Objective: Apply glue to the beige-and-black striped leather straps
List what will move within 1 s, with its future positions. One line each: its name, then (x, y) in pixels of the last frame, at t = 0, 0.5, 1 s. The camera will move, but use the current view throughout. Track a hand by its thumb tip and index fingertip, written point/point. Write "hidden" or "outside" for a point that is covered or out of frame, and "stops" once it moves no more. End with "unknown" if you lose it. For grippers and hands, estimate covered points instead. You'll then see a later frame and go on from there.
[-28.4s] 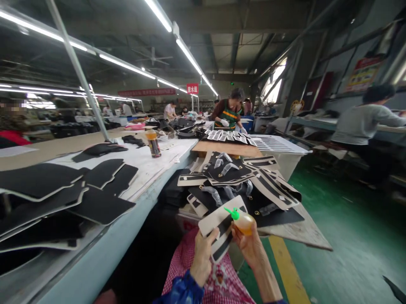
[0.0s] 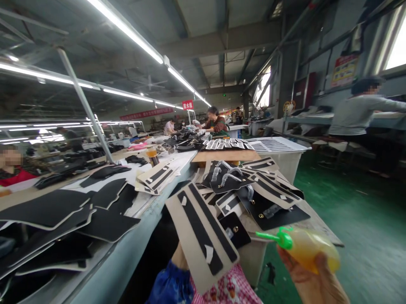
glue bottle with green nozzle: (310, 249) (269, 255) (282, 243)
right hand: (317, 246)/(304, 231) (275, 255)/(269, 239) (287, 240)/(284, 235)

